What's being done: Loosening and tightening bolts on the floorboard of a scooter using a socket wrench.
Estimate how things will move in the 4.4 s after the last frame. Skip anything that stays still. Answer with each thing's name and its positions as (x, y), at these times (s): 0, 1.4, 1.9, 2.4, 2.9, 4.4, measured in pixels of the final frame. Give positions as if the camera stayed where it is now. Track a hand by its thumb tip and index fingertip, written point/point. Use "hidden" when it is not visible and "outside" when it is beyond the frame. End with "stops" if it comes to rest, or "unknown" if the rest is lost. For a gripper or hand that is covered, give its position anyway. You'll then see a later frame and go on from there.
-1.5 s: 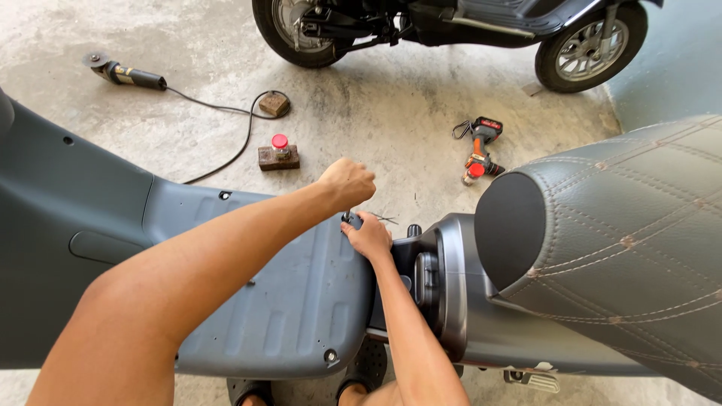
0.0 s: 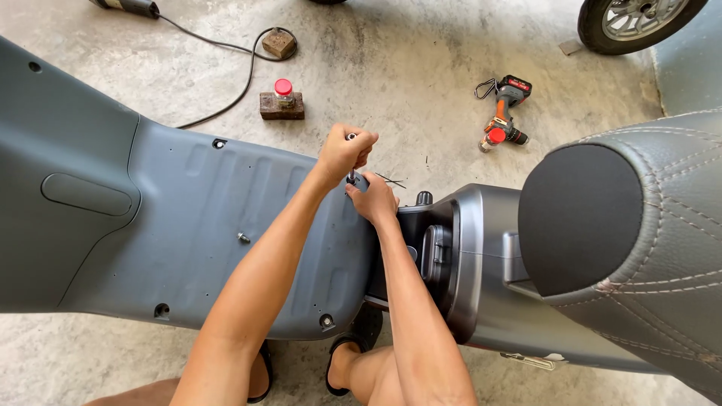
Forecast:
socket driver with black handle: (352, 156) outside outside outside outside (132, 286)
silver bolt: (243, 237) hidden (156, 326) (85, 402) (61, 368) (140, 302)
silver bolt: (351, 178) (335, 185) stops
left hand: (373, 133)/(358, 151) outside outside outside outside (131, 270)/(108, 280)
right hand: (348, 188)/(357, 178) (247, 225)/(244, 204) (168, 327)/(163, 305) (111, 393)/(73, 383) (93, 352)/(52, 348) (144, 284)/(146, 274)

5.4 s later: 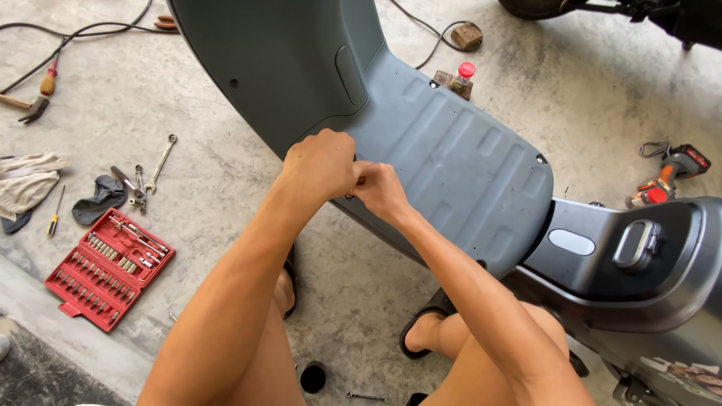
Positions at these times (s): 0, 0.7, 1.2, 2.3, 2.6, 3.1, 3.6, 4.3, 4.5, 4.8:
socket driver with black handle: (344, 184) (349, 184) hidden (366, 181) (354, 184) (356, 180) (351, 178) (355, 178) (349, 175) (345, 159)
left hand: (354, 170)/(344, 170) (379, 145)/(354, 153) (371, 163)/(363, 154) (359, 172)/(363, 165) (365, 176)/(359, 167) (354, 177)/(358, 165) (346, 184)/(361, 172) (369, 130)/(351, 169) (374, 132)/(354, 170) (362, 133)/(362, 148)
right hand: (344, 189)/(345, 183) (350, 185)/(350, 181) (352, 187)/(352, 182) (356, 191)/(358, 183) (351, 184)/(351, 176) (351, 179)/(356, 171) (348, 196)/(351, 187) (343, 192)/(350, 184) (344, 192)/(348, 189) (350, 183)/(355, 180)

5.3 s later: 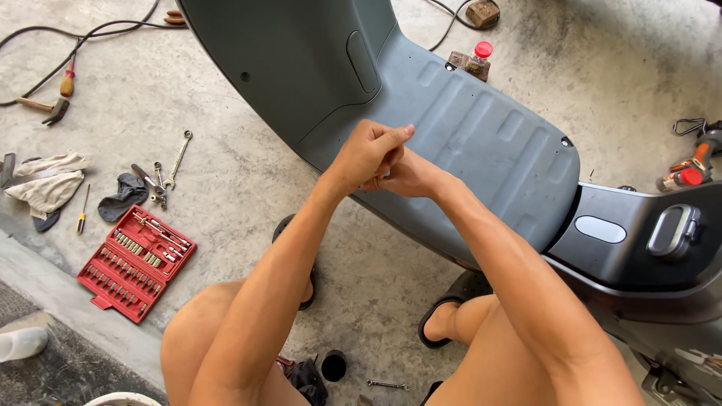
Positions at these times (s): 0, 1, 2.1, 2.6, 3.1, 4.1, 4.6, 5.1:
socket driver with black handle: (372, 167) (362, 148) (356, 159) (368, 162) (357, 148) (374, 165) (375, 161) (381, 172)
left hand: (409, 130)/(385, 162) (379, 127)/(385, 132) (363, 103)/(369, 144) (369, 116)/(377, 142) (372, 120)/(381, 130) (376, 141)/(385, 149) (392, 136)/(392, 159) (391, 130)/(375, 166)
right hand: (367, 184)/(367, 174) (366, 164)/(372, 165) (351, 180)/(353, 170) (356, 179)/(358, 170) (364, 174)/(370, 176) (381, 186)/(381, 183) (378, 187)/(380, 185) (372, 192)/(380, 188)

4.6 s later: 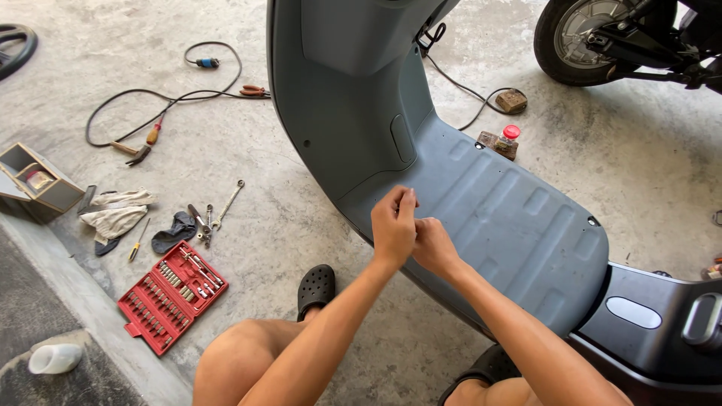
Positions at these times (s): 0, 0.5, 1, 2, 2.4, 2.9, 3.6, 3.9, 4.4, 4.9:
socket driver with black handle: (399, 214) (405, 225) (412, 226) (384, 214) (382, 216) (384, 217) (379, 207) (378, 209) (363, 209) (373, 210)
left hand: (417, 194)/(416, 214) (416, 189)/(400, 219) (409, 203)/(416, 218) (399, 200)/(395, 220) (398, 203)/(392, 224) (400, 206)/(392, 224) (397, 197)/(390, 217) (395, 198)/(389, 217) (374, 189)/(375, 211) (387, 198)/(374, 213)
right hand: (401, 238)/(403, 237) (396, 243)/(403, 239) (414, 220)/(411, 211) (406, 174)/(397, 140) (389, 155)/(378, 119) (386, 168)/(378, 119) (391, 166)/(379, 123) (384, 165)/(376, 118) (407, 155)/(404, 117) (437, 160)/(434, 128)

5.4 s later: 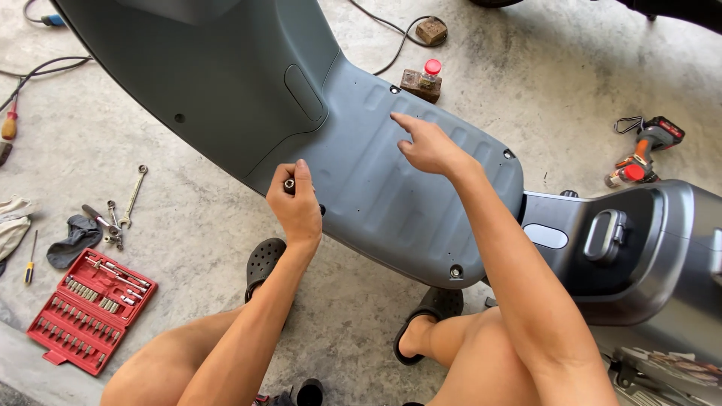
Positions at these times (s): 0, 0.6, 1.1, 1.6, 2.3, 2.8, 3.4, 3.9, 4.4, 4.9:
socket driver with black handle: (296, 189) (314, 196) (322, 199) (323, 193) (317, 184) (241, 184) (132, 351) (266, 226) (308, 184) (311, 196)
left hand: (308, 163)/(314, 184) (328, 172)/(316, 197) (341, 185)/(325, 205) (345, 183)/(333, 205) (337, 175)/(324, 193) (236, 147)/(244, 187) (24, 340)/(73, 378) (258, 202)/(271, 210) (322, 162)/(320, 184) (315, 169)/(320, 192)
right hand: (401, 144)/(394, 113) (397, 172)/(391, 144) (320, 94)/(330, 83) (308, 88)/(311, 87) (310, 116)/(296, 72) (315, 111)/(312, 63) (353, 230)/(331, 211) (396, 299)/(377, 256) (468, 294)/(465, 273) (490, 292)/(488, 275)

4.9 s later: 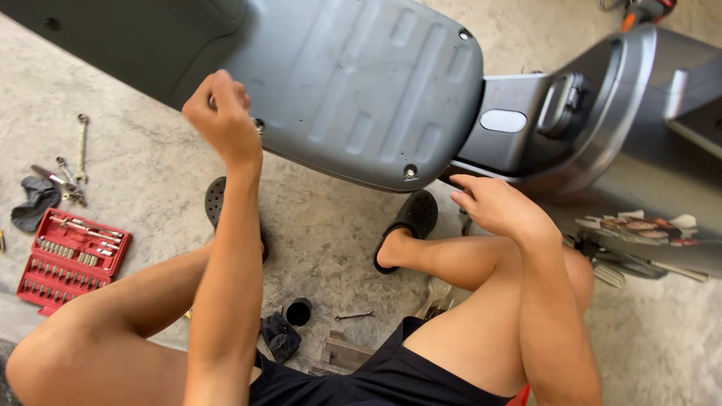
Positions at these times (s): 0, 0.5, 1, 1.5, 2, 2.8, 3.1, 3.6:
socket driver with black handle: (229, 112) (396, 147) (400, 137) (420, 141) (418, 145) (415, 141) (426, 142) (417, 162)
left hand: (224, 77)/(238, 106) (408, 115)/(405, 145) (421, 109)/(415, 137) (444, 125)/(437, 133) (435, 134)/(400, 150) (441, 131)/(420, 151) (457, 122)/(443, 145) (437, 170)/(421, 153)
right hand: (453, 194)/(452, 179) (452, 193)/(450, 177) (463, 190)/(460, 177) (465, 189)/(461, 173) (463, 186)/(461, 181) (464, 194)/(453, 179) (454, 197)/(444, 182) (419, 180)/(413, 170)

